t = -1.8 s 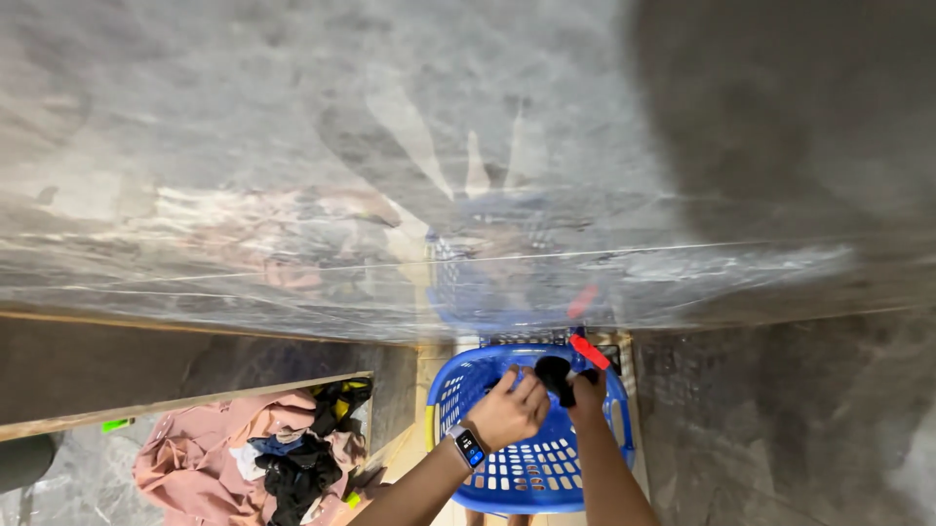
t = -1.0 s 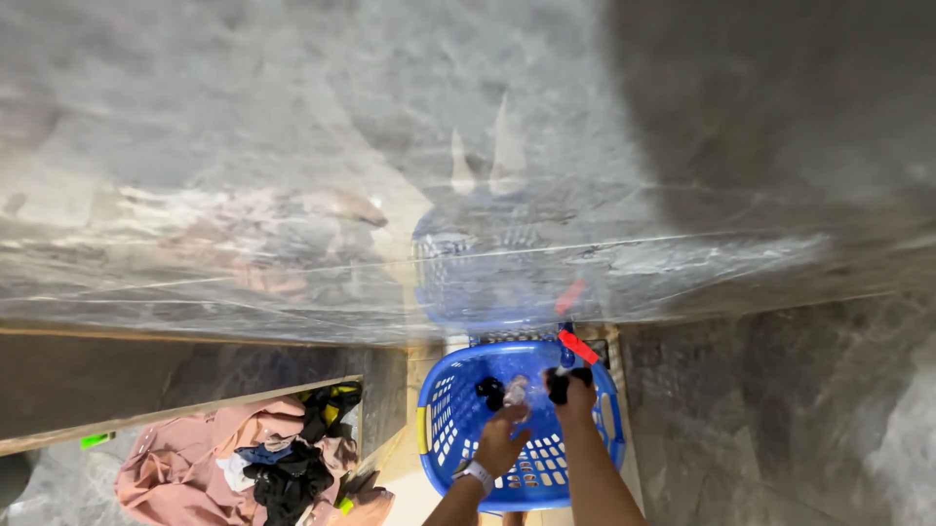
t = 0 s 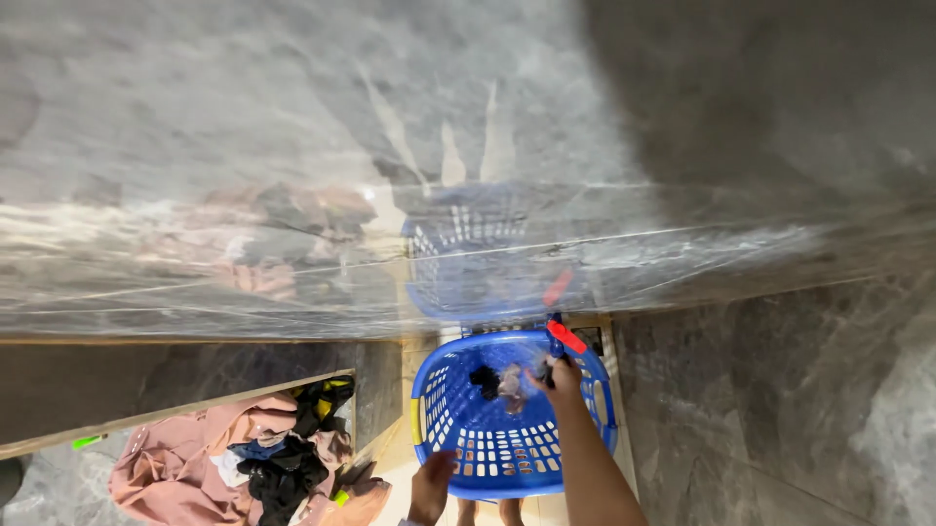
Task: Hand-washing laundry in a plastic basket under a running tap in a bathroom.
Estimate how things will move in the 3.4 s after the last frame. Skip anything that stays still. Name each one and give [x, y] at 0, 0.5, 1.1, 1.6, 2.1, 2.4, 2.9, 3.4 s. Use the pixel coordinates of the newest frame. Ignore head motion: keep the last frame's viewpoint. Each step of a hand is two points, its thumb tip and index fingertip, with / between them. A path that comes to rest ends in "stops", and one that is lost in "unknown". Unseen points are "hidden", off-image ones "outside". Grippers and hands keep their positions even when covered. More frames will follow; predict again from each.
black sock: [548, 373] [555, 382] [556, 372] [567, 386] [574, 393] [551, 392] [522, 390] [493, 388]
black sock with grey stripes: hidden outside outside outside outside outside outside [270, 491]
left hand: [452, 460]/[457, 452] [431, 503]/[438, 495] [431, 515]/[437, 509] outside/[430, 521] outside [443, 494]/[435, 481] [336, 506]/[321, 492] [333, 486]/[323, 488]
right hand: [546, 355]/[551, 347] [558, 364]/[563, 351] [558, 352]/[557, 355] [578, 361]/[573, 371] [574, 376]/[570, 393] [580, 414]/[579, 426] unknown

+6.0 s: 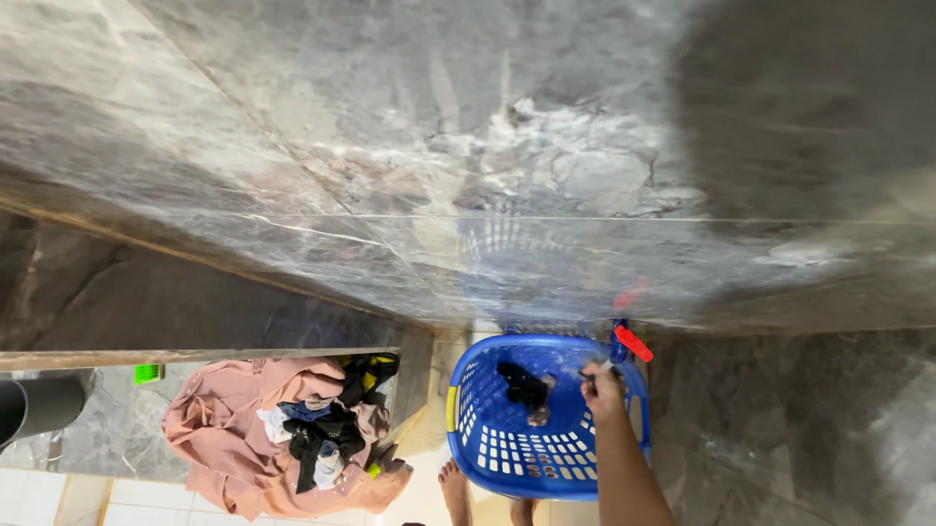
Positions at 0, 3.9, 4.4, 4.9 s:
black sock with grey stripes: [591, 383] [587, 364] [575, 362] [616, 399]
right hand: [588, 364]/[589, 367] [590, 347]/[585, 354] [580, 338]/[576, 344] [603, 385]/[605, 393]

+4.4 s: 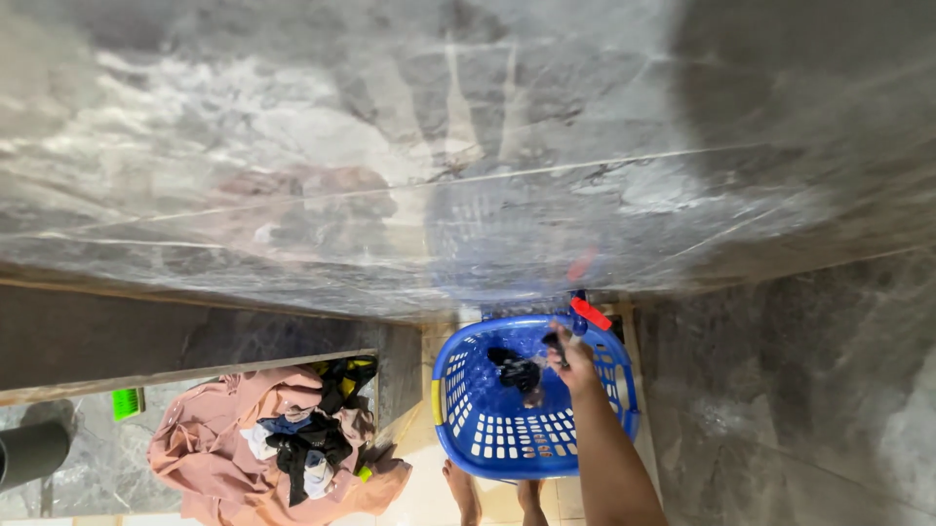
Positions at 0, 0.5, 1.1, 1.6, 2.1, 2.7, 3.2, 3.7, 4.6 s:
black sock with grey stripes: [556, 348] [604, 379] [585, 397] [516, 375] hidden hidden hidden hidden hidden
dark sock: [295, 476] [295, 476] [295, 476] [277, 437] [399, 442] [558, 343] [541, 353] [566, 353] [583, 353]
right hand: [559, 323]/[557, 329] [590, 366]/[593, 374] [589, 376]/[597, 365] [531, 487]/[545, 465] [465, 403]/[466, 399] [562, 343]/[576, 335] [562, 353]/[566, 351] [574, 348]/[577, 349] [604, 346]/[596, 343]

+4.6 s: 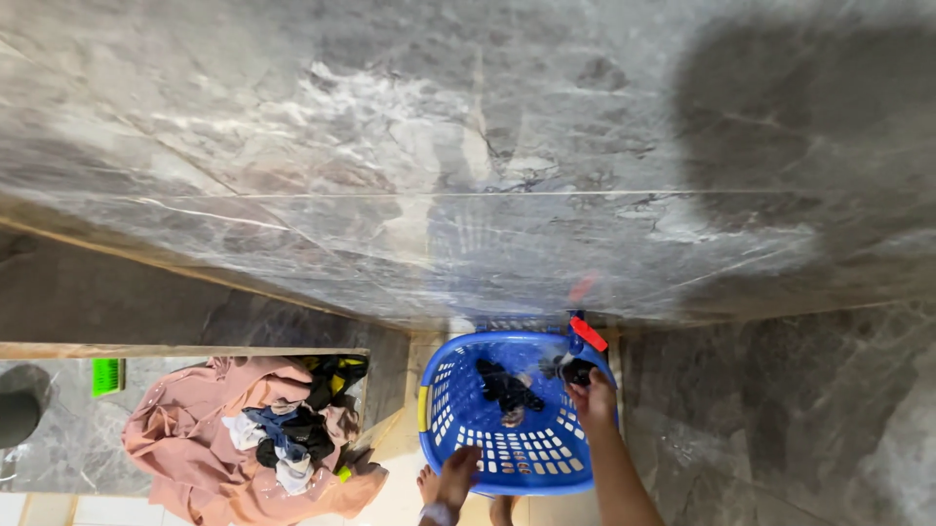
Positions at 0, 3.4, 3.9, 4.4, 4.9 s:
dark sock: [576, 373] [562, 367] [547, 379] [533, 390] [519, 401]
light grey sock: [294, 475] [294, 475] [294, 475] [294, 475] [300, 457]
left hand: [482, 452]/[481, 447] [433, 519]/[431, 502] [451, 462]/[454, 452] [353, 519]/[350, 512] [342, 457]/[318, 450]
right hand: [593, 368]/[586, 365] [576, 344]/[562, 340] [658, 356]/[655, 368] [695, 409]/[686, 421] [544, 439]/[570, 422]

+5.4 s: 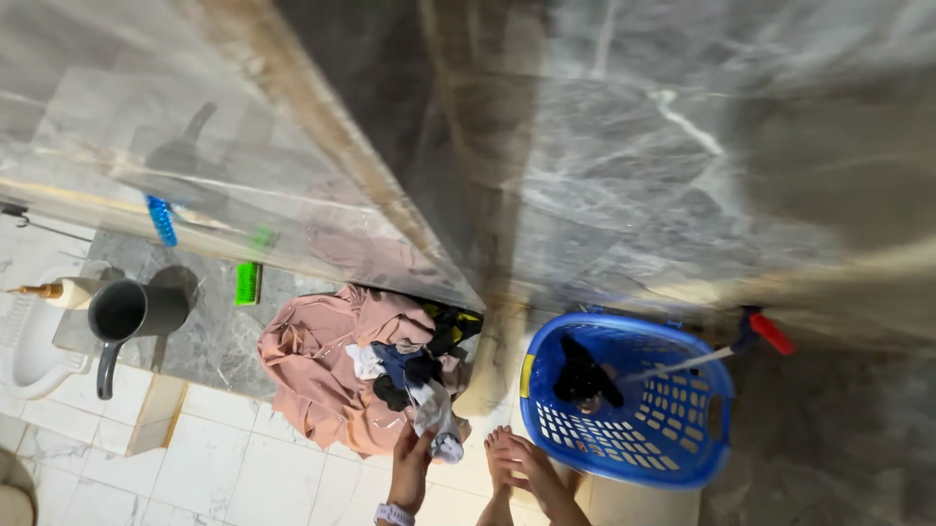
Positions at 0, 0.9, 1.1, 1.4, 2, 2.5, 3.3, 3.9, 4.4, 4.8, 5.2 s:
light grey sock: [436, 421] [529, 443] [561, 431] [601, 411] [728, 377] [743, 373] [745, 387] [707, 393] [718, 384] [743, 400] [711, 375]
left hand: [432, 429]/[433, 414] [507, 446]/[490, 427] [523, 434]/[521, 435] [552, 422]/[546, 420] [671, 360]/[666, 355] [671, 356]/[665, 353] [643, 366]/[648, 368] [611, 374]/[614, 375] [649, 390]/[643, 388] [536, 402]/[526, 424] [528, 441]/[525, 431]
right hand: [510, 439]/[504, 438] [536, 430]/[531, 429] [540, 430]/[540, 418] [586, 420]/[588, 405] [691, 368]/[684, 372] [687, 364]/[681, 365] [722, 367]/[698, 370] [675, 385]/[668, 381] [672, 370]/[674, 363] [710, 375]/[705, 376] [683, 366]/[698, 349]

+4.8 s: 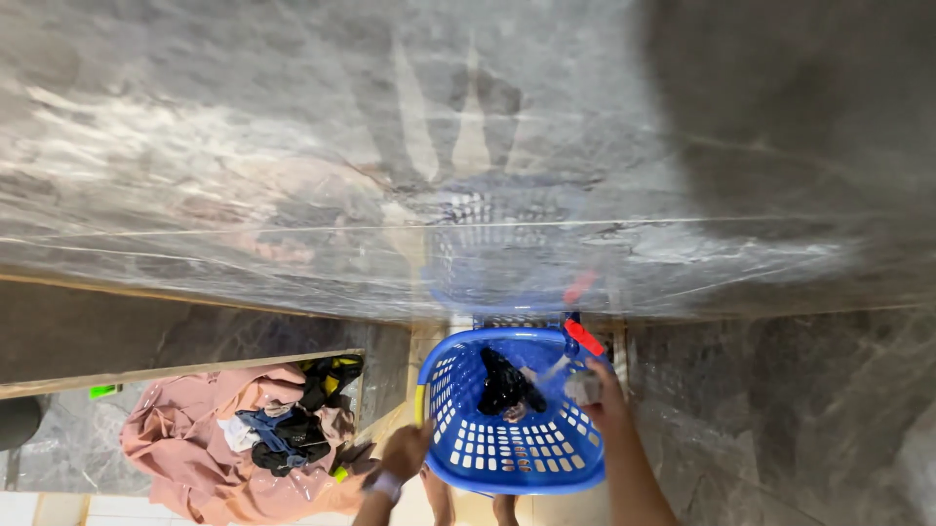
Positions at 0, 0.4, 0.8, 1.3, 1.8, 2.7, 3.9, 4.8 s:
light grey sock: [584, 387] [558, 369] [579, 378] [572, 362] [577, 368] [573, 361] [551, 373] [503, 399]
left hand: [435, 422]/[432, 444] [445, 458]/[444, 449] [439, 462]/[439, 445] [440, 468]/[439, 447] [438, 517]/[437, 493] [442, 496]/[441, 482] [445, 446]/[434, 436] [317, 489]/[303, 476]
right hand: [590, 362]/[587, 365] [566, 359]/[577, 341] [585, 348]/[582, 351] [579, 349]/[575, 348] [577, 343]/[576, 345] [599, 331]/[574, 345] [560, 346]/[556, 352] [550, 415]/[580, 405]

